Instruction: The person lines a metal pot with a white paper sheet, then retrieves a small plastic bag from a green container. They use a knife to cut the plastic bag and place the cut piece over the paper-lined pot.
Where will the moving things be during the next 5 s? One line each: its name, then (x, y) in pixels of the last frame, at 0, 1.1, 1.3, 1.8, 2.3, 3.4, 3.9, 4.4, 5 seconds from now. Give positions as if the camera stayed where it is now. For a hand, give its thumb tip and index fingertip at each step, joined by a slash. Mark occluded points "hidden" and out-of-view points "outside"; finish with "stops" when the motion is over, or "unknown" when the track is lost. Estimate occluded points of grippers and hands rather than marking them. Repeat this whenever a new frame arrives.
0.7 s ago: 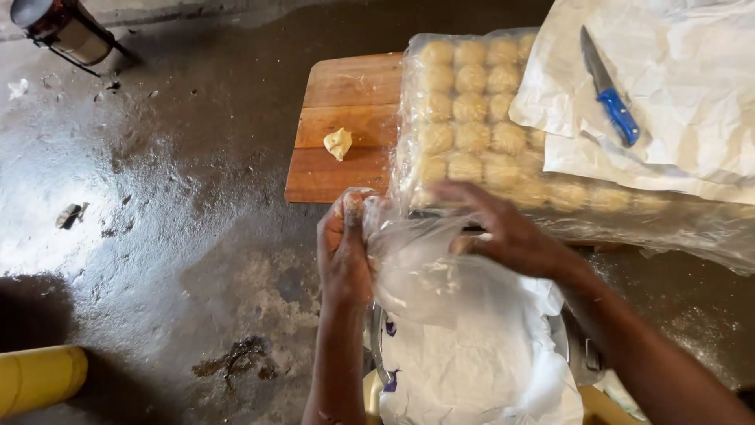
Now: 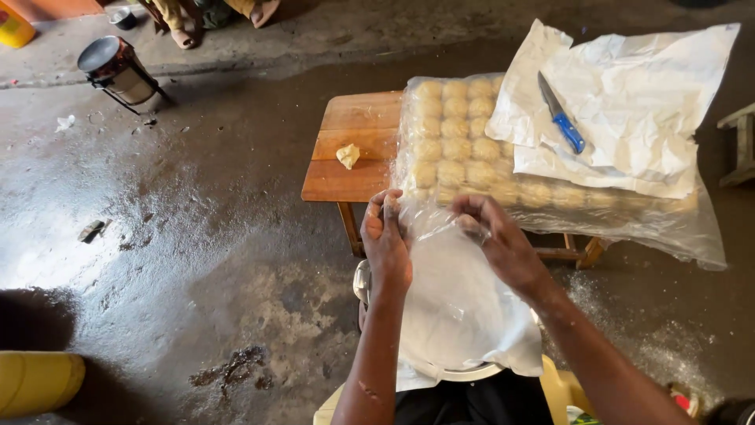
clear plastic sheet: (439, 254) (440, 266) (443, 261) (461, 255) (471, 248) (414, 227) (407, 238) (423, 241) (449, 216)
left hand: (390, 200)/(401, 198) (371, 233)/(381, 227) (408, 237)/(414, 233) (378, 246)/(385, 242) (471, 217)/(476, 208) (332, 198)/(350, 199) (322, 201)/(342, 207) (327, 203)/(351, 206) (336, 202)/(347, 197)
right hand: (456, 221)/(451, 208) (532, 190)/(530, 193) (434, 270)/(444, 239) (530, 194)/(533, 192) (483, 244)/(488, 216) (469, 223)/(476, 230) (496, 218)/(457, 231) (486, 204)/(500, 195) (535, 181)/(555, 175)

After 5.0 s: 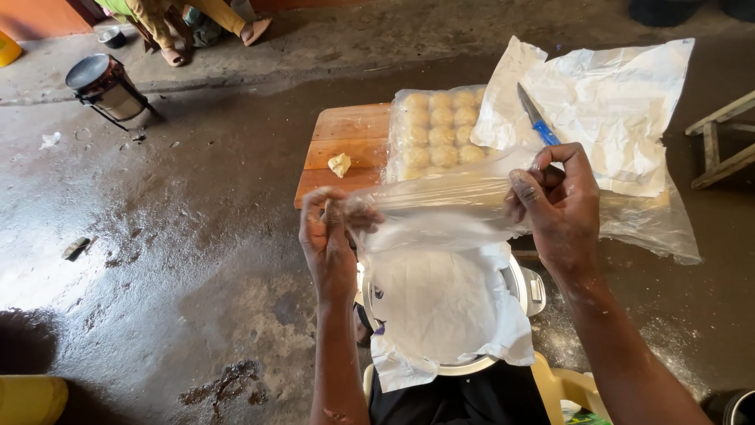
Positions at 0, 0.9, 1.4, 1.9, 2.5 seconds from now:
clear plastic sheet: (439, 209) (429, 211) (461, 252) (468, 254) (452, 298)
left hand: (332, 199)/(343, 194) (371, 217)/(366, 201) (382, 267)/(381, 273) (367, 256)/(377, 267) (383, 254)/(382, 269)
right hand: (516, 174)/(534, 168) (480, 217)/(488, 181) (555, 230)/(545, 227) (573, 209)/(567, 217) (503, 232)/(498, 238)

